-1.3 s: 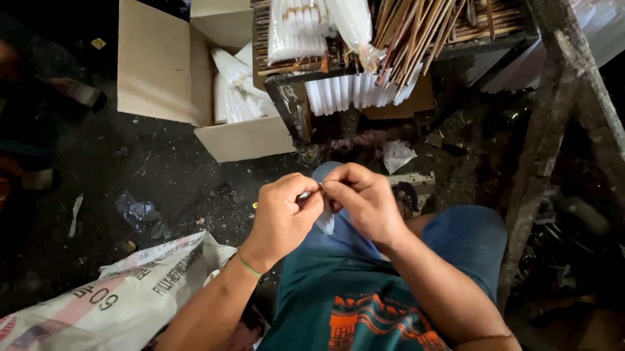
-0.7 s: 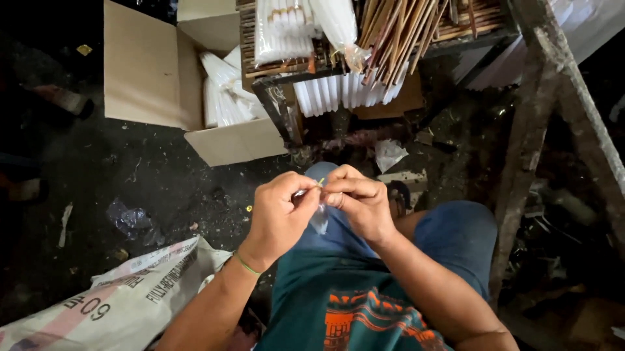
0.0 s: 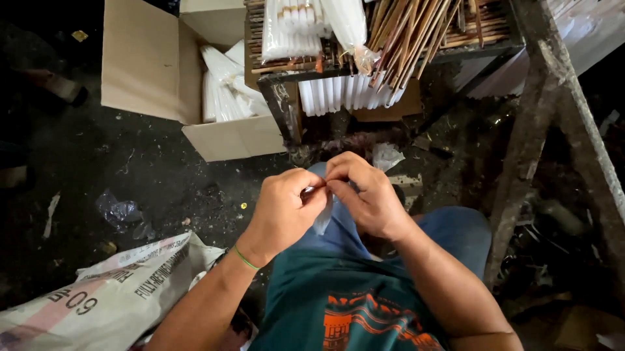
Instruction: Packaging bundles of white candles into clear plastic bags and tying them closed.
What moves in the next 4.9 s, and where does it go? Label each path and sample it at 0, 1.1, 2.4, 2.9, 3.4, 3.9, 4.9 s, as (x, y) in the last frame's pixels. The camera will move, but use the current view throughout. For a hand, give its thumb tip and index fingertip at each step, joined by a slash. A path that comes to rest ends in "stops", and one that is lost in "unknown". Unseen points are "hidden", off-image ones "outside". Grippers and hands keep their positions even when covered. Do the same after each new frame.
clear plastic bag of white candles: (321, 214) (319, 216) (327, 198) (325, 198) (325, 205) stops
thin yellow rubber band: (324, 182) (331, 182) (343, 197) (338, 199) (336, 191) (336, 193) (345, 202)
left hand: (323, 186)/(320, 191) (326, 186)/(326, 194) (337, 195)/(341, 200) (332, 193)/(337, 203) (327, 189)/(326, 196) (330, 193)/(329, 197) (341, 199)/(344, 203)
right hand: (329, 180)/(327, 181) (340, 199)/(333, 200) (346, 200)/(352, 191) (343, 197)/(337, 197) (352, 192)/(349, 188) (339, 206)/(339, 205) (352, 205)/(348, 211)

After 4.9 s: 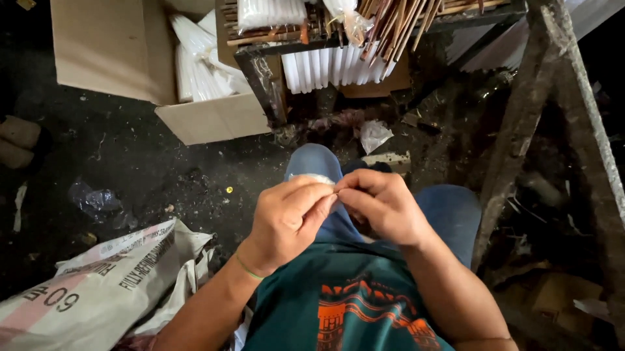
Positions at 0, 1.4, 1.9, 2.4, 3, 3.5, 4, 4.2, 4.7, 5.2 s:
clear plastic bag of white candles: (318, 193) (311, 195) (309, 191) (312, 197) (313, 198) (314, 184) (311, 184) (310, 187) (309, 185) (343, 187)
thin yellow rubber band: (336, 191) (315, 186) (309, 179) (318, 184) (325, 184) (330, 184) (330, 184) (328, 185) (323, 193) hidden
left hand: (333, 190)/(335, 193) (297, 182)/(301, 186) (312, 182)/(304, 176) (317, 181)/(318, 180) (320, 182)/(330, 188) (325, 188)/(329, 188) (325, 187)/(335, 187) (322, 188)/(331, 192) (298, 176)/(303, 177) (337, 233)/(327, 205)
right hand: (344, 193)/(339, 200) (327, 190)/(322, 194) (319, 200)/(317, 204) (327, 164)/(327, 159) (336, 197)/(325, 199) (329, 188)/(336, 185) (336, 185)/(334, 194) (334, 186)/(331, 195) (314, 206)/(330, 185) (338, 176)/(352, 161)

